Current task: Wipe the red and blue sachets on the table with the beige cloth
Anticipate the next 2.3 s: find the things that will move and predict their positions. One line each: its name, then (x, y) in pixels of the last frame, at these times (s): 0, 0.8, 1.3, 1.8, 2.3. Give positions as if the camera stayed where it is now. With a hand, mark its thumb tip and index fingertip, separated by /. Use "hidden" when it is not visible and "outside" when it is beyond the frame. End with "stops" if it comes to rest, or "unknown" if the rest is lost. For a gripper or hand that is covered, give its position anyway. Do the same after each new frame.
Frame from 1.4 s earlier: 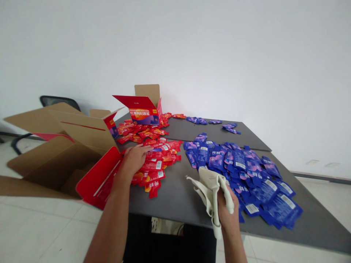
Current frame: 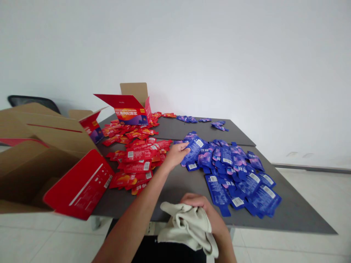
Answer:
left hand: (191, 149)/(193, 143) (192, 155)/(192, 152) (193, 156)/(192, 152) (191, 155)/(192, 152) (191, 147)/(190, 150)

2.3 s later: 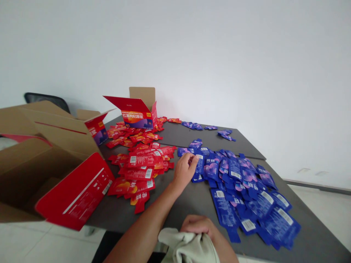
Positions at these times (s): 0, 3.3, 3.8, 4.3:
beige cloth: (188, 247) hidden (189, 251) (191, 257)
blue sachet: (186, 124) (201, 127) (221, 132) (201, 169)
left hand: (197, 156)/(196, 160) (195, 120)/(194, 120) (204, 114)/(205, 120) (190, 139)/(190, 150)

